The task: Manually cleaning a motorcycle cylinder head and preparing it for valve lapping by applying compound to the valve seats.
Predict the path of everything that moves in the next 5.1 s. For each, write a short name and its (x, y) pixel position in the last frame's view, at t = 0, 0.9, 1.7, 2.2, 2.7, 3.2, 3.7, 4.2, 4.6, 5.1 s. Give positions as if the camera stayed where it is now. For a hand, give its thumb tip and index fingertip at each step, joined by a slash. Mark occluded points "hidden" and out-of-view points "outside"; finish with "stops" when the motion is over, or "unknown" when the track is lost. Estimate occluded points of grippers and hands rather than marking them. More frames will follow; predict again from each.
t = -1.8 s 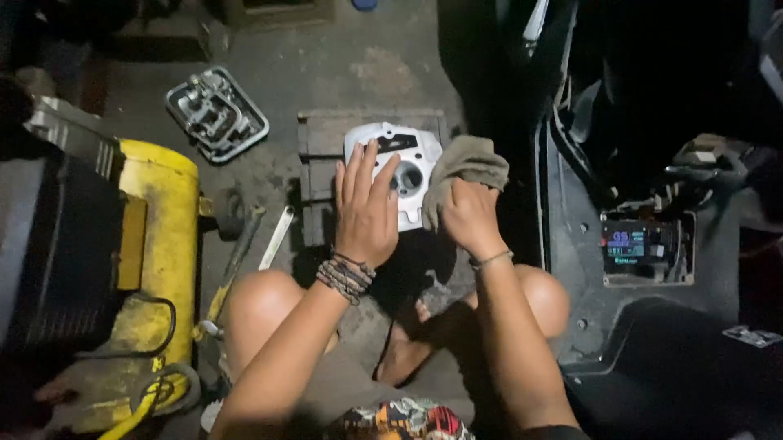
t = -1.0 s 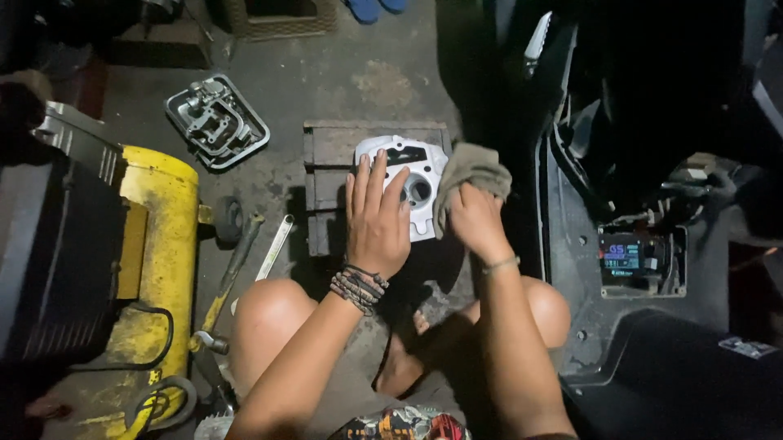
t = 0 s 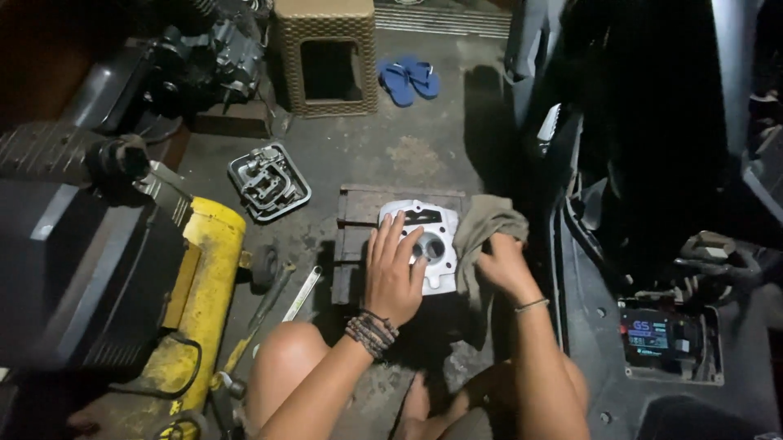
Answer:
grey-brown cloth rag: (488, 224) (481, 230) (480, 237) (486, 243) (495, 242) (488, 239) (480, 240) (478, 242) (490, 241) (497, 240)
left hand: (424, 255)/(422, 228) (436, 266)/(424, 231) (436, 266)/(423, 230) (438, 265)/(424, 230) (398, 243)/(384, 208) (390, 237)/(382, 208) (391, 235)/(382, 208) (396, 240)/(385, 211) (404, 241)/(392, 211) (408, 239)/(399, 209)
right hand: (479, 256)/(480, 227) (471, 256)/(470, 222) (469, 264)/(469, 228) (478, 272)/(477, 233) (483, 280)/(480, 245) (466, 280)/(465, 244) (466, 280)/(465, 242) (468, 282)/(458, 245) (473, 279)/(472, 269) (475, 264)/(474, 256)

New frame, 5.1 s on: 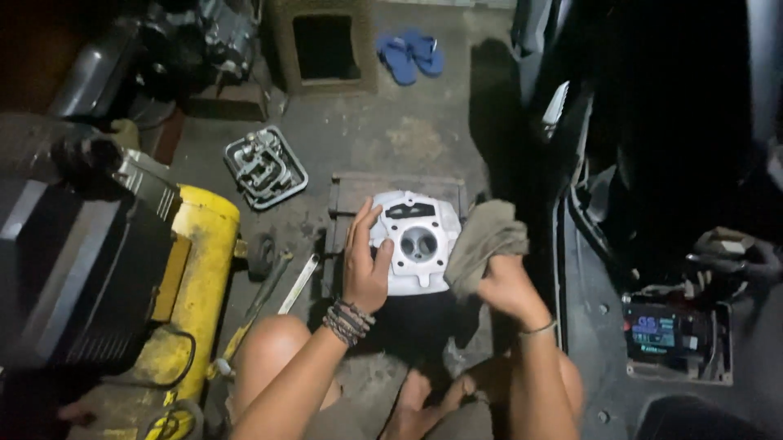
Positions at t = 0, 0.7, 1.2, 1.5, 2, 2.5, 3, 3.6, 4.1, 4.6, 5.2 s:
grey-brown cloth rag: (488, 237) (488, 239) (498, 229) (493, 223) (480, 227) (485, 224) (489, 227) (504, 222) (495, 229) (482, 209) (478, 205)
left hand: (389, 236)/(382, 204) (383, 240)/(365, 200) (384, 244)/(364, 203) (383, 244)/(365, 204) (390, 245)/(372, 204) (396, 247)/(378, 205) (394, 245)/(375, 206) (396, 244)/(380, 206) (402, 245)/(383, 206) (400, 242)/(368, 207) (404, 242)/(373, 206)
right hand: (463, 263)/(465, 254) (476, 262)/(475, 262) (486, 246)/(485, 252) (489, 238)/(489, 247) (475, 248)/(474, 261) (473, 246)/(472, 264) (486, 260)/(479, 257) (486, 243)/(482, 225) (488, 239)/(481, 230) (468, 216)/(463, 217) (465, 216)/(463, 212)

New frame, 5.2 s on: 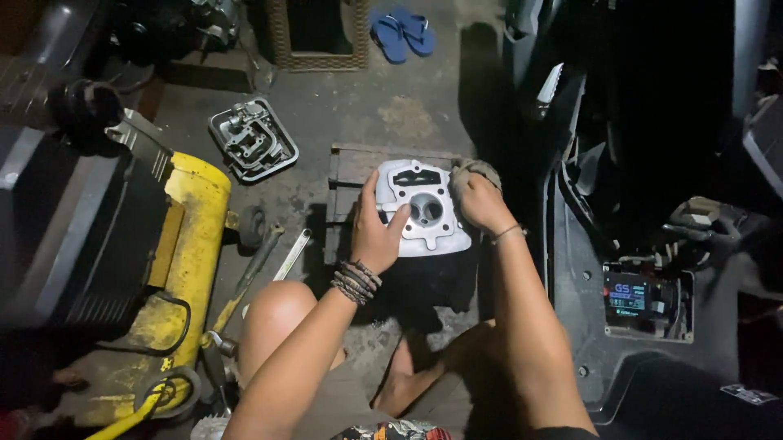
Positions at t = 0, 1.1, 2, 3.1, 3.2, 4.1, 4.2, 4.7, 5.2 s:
grey-brown cloth rag: (472, 175) (472, 169) (482, 171) (487, 185) (485, 194) (477, 183) (478, 174) (475, 165) (475, 155)
right hand: (461, 185)/(457, 182) (459, 183)/(463, 196) (466, 170)/(461, 183) (474, 219)/(474, 225) (475, 222)/(475, 227) (462, 200)/(468, 223) (462, 189)/(462, 188) (462, 176)/(462, 191) (460, 166)/(463, 180)

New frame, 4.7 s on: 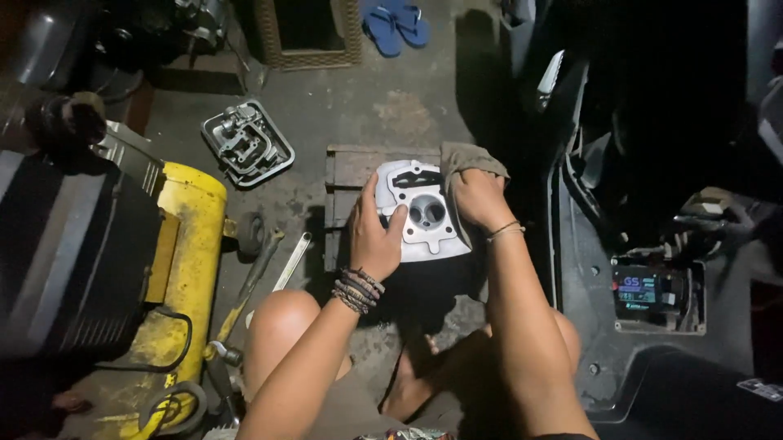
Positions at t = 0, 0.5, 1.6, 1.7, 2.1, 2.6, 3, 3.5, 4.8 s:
grey-brown cloth rag: (469, 161) (469, 151) (482, 166) (476, 155) (474, 150) (471, 144) (470, 153) (465, 153) (481, 191)
right hand: (456, 173)/(457, 188) (453, 163)/(457, 177) (472, 189)/(475, 205) (466, 174)/(470, 194) (462, 169)/(471, 190) (457, 165)/(463, 179) (458, 174)/(467, 190) (453, 174)/(461, 174) (472, 212)/(471, 202)

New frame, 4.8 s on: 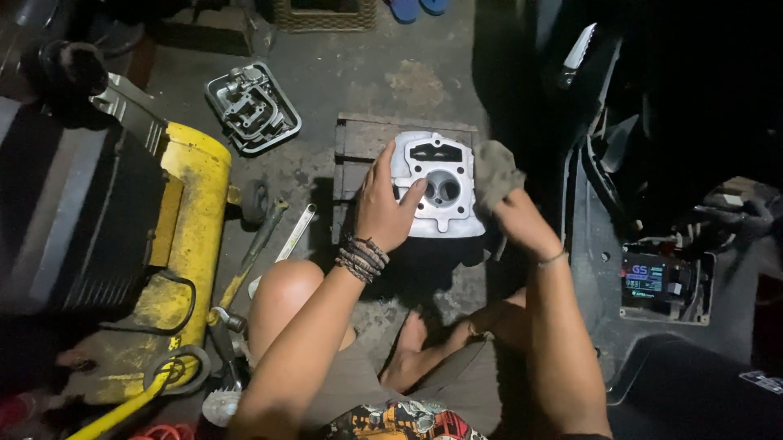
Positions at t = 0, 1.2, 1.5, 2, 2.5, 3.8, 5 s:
grey-brown cloth rag: (497, 172) (497, 171) (484, 167) (492, 169) (492, 171) (512, 166) (493, 171)
right hand: (486, 194)/(485, 183) (478, 184)/(482, 180) (470, 172)/(475, 165) (475, 179)/(477, 164) (479, 178)/(481, 157) (494, 185)/(502, 156) (492, 186)/(481, 170)

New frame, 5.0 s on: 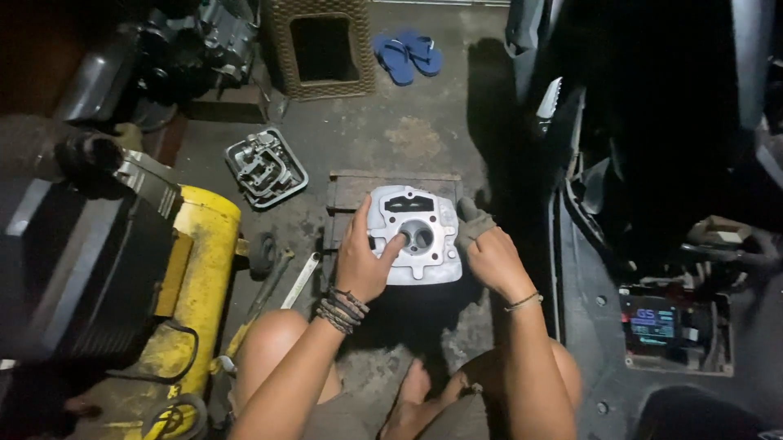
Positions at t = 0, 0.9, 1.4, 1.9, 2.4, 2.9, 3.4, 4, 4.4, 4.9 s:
grey-brown cloth rag: (472, 221) (476, 236) (475, 233) (474, 233) (478, 242) (473, 235) (473, 234) (506, 238) (449, 227) (470, 206)
left hand: (405, 236)/(368, 197) (403, 237)/(370, 201) (398, 236)/(368, 202) (399, 236)/(366, 201) (394, 236)/(376, 197) (402, 243)/(381, 201) (403, 240)/(379, 200) (387, 238)/(366, 197) (396, 237)/(368, 201) (390, 231)/(369, 200)
right hand: (469, 237)/(463, 220) (471, 249)/(463, 232) (475, 250)/(463, 230) (475, 244)/(468, 222) (470, 251)/(464, 224) (470, 244)/(465, 222) (470, 241)/(468, 220) (474, 244)/(479, 224) (422, 258)/(428, 236) (484, 209)/(466, 201)

